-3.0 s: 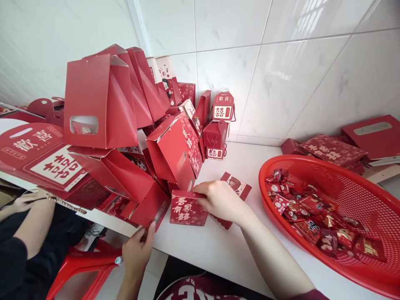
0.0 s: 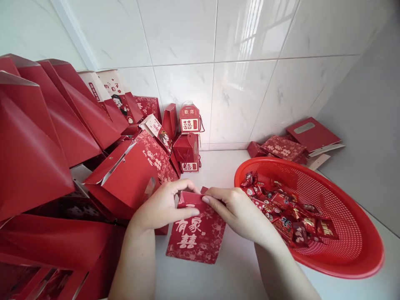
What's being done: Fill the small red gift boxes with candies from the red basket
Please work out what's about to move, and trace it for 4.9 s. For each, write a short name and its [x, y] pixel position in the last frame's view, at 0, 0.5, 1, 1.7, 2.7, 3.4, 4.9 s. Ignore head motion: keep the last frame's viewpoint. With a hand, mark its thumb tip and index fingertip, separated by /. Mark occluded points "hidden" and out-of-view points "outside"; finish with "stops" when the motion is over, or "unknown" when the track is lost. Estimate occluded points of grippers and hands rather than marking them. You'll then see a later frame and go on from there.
red floral gift box: [197, 228] [200, 235] [216, 237] [143, 277] [147, 259] [143, 255] [143, 255]
small red cartoon gift box with scalloped flap: [211, 232] [211, 232] [211, 232] [211, 232] [211, 232] [211, 232] [205, 189]
left hand: [197, 210]/[199, 199] [205, 193]/[197, 204] [217, 209]/[210, 219] [135, 278]/[128, 269] [134, 272]/[129, 257] [167, 299]/outside [194, 195]/[207, 187]
right hand: [207, 197]/[215, 211] [211, 187]/[227, 204] [228, 199]/[233, 213] [241, 234]/[246, 245] [232, 227]/[236, 234] [233, 215]/[234, 216] [224, 206]/[217, 193]

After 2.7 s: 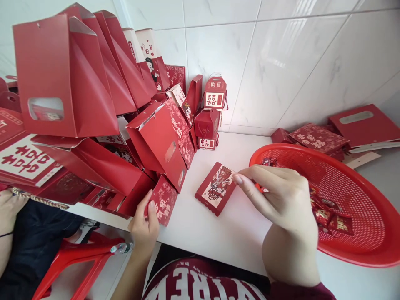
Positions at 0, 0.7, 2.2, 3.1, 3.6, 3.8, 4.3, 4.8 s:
small red cartoon gift box with scalloped flap: [217, 188] [217, 188] [217, 159] [235, 172] [233, 175] [231, 178] [231, 189] [234, 197]
left hand: [152, 206]/[149, 195] [176, 222]/[177, 219] [206, 162]/[219, 159] [221, 172]/[222, 167] [228, 190]/[227, 173] [228, 192]/[227, 177] [218, 177]/[222, 172] [225, 184]/[232, 177]
right hand: [238, 179]/[240, 186] [241, 171]/[241, 175] [233, 175]/[227, 164] [235, 184]/[238, 179] [231, 190]/[230, 186] [229, 194]/[230, 188] [238, 179]/[228, 175] [234, 179]/[225, 171]

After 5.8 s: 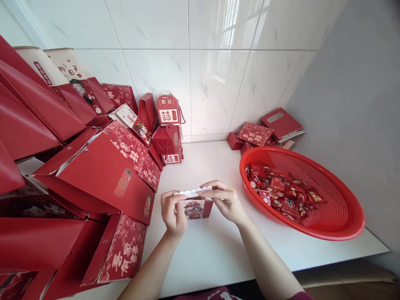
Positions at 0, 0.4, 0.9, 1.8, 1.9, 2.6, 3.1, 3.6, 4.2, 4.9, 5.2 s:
small red cartoon gift box with scalloped flap: [197, 205] [196, 204] [197, 206] [207, 217] [206, 218] [198, 195] [196, 190] [196, 189] [198, 189] [197, 193] [197, 192]
left hand: [180, 200]/[185, 197] [180, 200]/[186, 185] [182, 201]/[190, 201] [191, 207]/[199, 205] [191, 206]/[198, 205] [187, 204]/[192, 197] [190, 199]/[191, 188] [187, 197]/[187, 188] [188, 201]/[190, 202] [182, 202]/[190, 205] [183, 201]/[192, 201]
right hand: [210, 195]/[199, 192] [206, 194]/[199, 185] [205, 192]/[201, 190] [202, 198]/[200, 202] [204, 197]/[201, 200] [204, 198]/[199, 185] [207, 195]/[209, 171] [211, 191]/[203, 189] [206, 194]/[208, 195] [210, 195]/[209, 197] [209, 195]/[209, 197]

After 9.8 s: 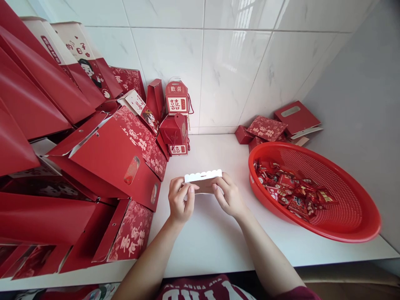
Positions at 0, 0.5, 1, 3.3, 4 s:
left hand: [192, 188]/[199, 188] [192, 188]/[199, 188] [192, 188]/[200, 188] [191, 183]/[193, 173] [189, 182]/[191, 172]
right hand: [215, 186]/[212, 188] [215, 186]/[211, 188] [215, 187]/[211, 188] [277, 178]/[274, 171] [217, 165]/[213, 161]

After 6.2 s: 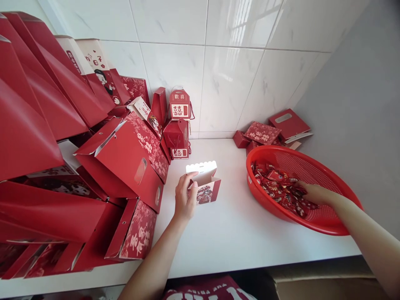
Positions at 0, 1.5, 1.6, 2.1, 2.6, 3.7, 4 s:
small red cartoon gift box with scalloped flap: [204, 184] [205, 200] [206, 202] [209, 199] [209, 193] stops
red plastic basket of candies: [301, 189] [262, 183] [247, 175] [231, 151] [230, 146] stops
left hand: [195, 183]/[199, 174] [190, 190]/[197, 193] [191, 190]/[197, 196] [194, 188]/[201, 190] [197, 185]/[202, 183] stops
right hand: [308, 192]/[294, 182] [240, 210]/[231, 203] [238, 206]/[226, 201] [222, 172]/[223, 173] [275, 165]/[279, 158] unknown

